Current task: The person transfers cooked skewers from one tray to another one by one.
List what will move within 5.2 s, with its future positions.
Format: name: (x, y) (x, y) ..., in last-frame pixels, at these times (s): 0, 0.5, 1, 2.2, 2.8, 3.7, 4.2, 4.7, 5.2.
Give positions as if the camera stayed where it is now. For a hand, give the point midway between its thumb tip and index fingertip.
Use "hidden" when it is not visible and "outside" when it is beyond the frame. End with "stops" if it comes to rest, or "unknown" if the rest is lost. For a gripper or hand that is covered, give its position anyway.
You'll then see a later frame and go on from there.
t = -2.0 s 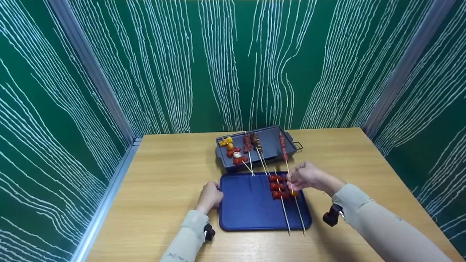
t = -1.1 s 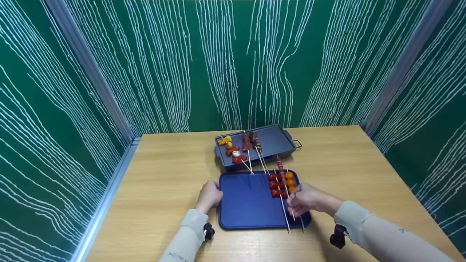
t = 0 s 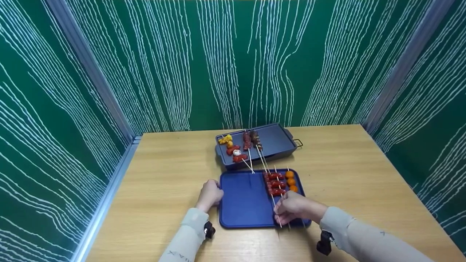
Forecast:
left hand: (227, 190) (227, 189) (228, 190) (227, 190) (228, 189) (234, 177) (244, 169) (254, 167) (255, 165)
right hand: (285, 211) (282, 213) (282, 215) (286, 200) (290, 182) (310, 186) (314, 194) (315, 197) (315, 198)

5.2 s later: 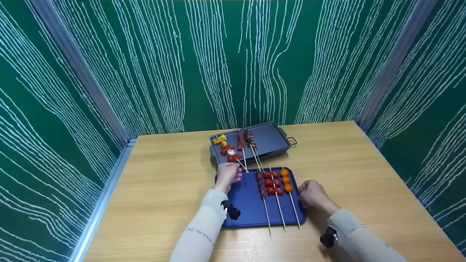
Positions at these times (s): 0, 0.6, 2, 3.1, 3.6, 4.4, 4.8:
mixed sausage, mushroom and vegetable skewer: (231, 151) (231, 152) (229, 151) (228, 154) (228, 162) (232, 180) (235, 187)
left hand: (249, 164) (252, 160) (247, 161) (243, 171) (244, 180) (247, 200) (249, 207)

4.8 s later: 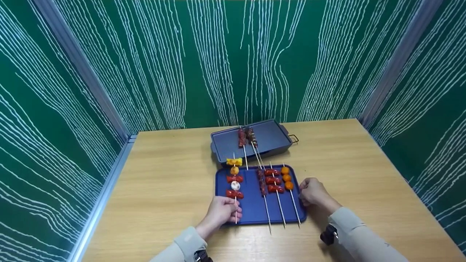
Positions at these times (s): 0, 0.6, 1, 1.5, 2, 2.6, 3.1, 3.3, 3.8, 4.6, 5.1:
mixed sausage, mushroom and vegetable skewer: (235, 185) (237, 193) (243, 192) (250, 189) stops
left hand: (249, 205) (250, 215) (256, 211) (264, 208) (265, 208) (264, 210) (264, 205) (264, 195) (259, 167) (257, 160) (258, 161)

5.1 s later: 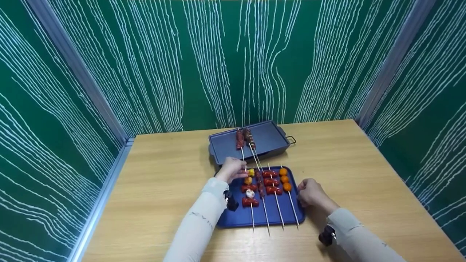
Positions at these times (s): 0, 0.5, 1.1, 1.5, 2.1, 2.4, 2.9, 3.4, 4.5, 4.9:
short red meat skewer: (241, 147) (241, 147) (239, 143) (236, 140) (233, 145) (231, 149) (230, 160) (230, 169) (234, 190) (236, 195)
left hand: (256, 163) (255, 160) (254, 156) (251, 156) (248, 163) (246, 168) (244, 180) (242, 191) (245, 215) (247, 218)

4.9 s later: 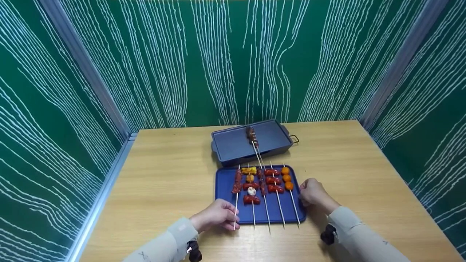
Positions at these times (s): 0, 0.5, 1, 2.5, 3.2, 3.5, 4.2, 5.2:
brown meat skewer: (253, 143) (253, 143) (253, 143) (253, 143) (253, 143) (253, 143) (252, 142) (251, 133)
left hand: (248, 216) (251, 211) (249, 211) (258, 168) (265, 160) (267, 159) (270, 157) (269, 148)

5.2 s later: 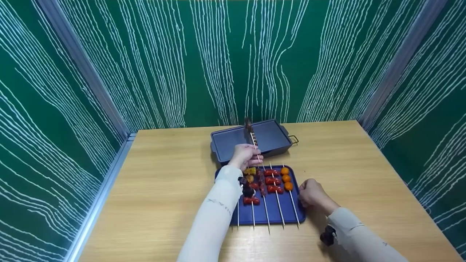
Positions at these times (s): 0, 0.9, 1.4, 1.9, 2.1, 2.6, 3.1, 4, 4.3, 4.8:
brown meat skewer: (250, 133) (243, 127) (238, 133) (232, 139) (230, 142) (229, 152) (230, 162) (232, 178) (232, 182) (227, 189)
left hand: (269, 149) (262, 145) (255, 150) (249, 158) (248, 162) (244, 173) (243, 185) (239, 204) (237, 210) (234, 214)

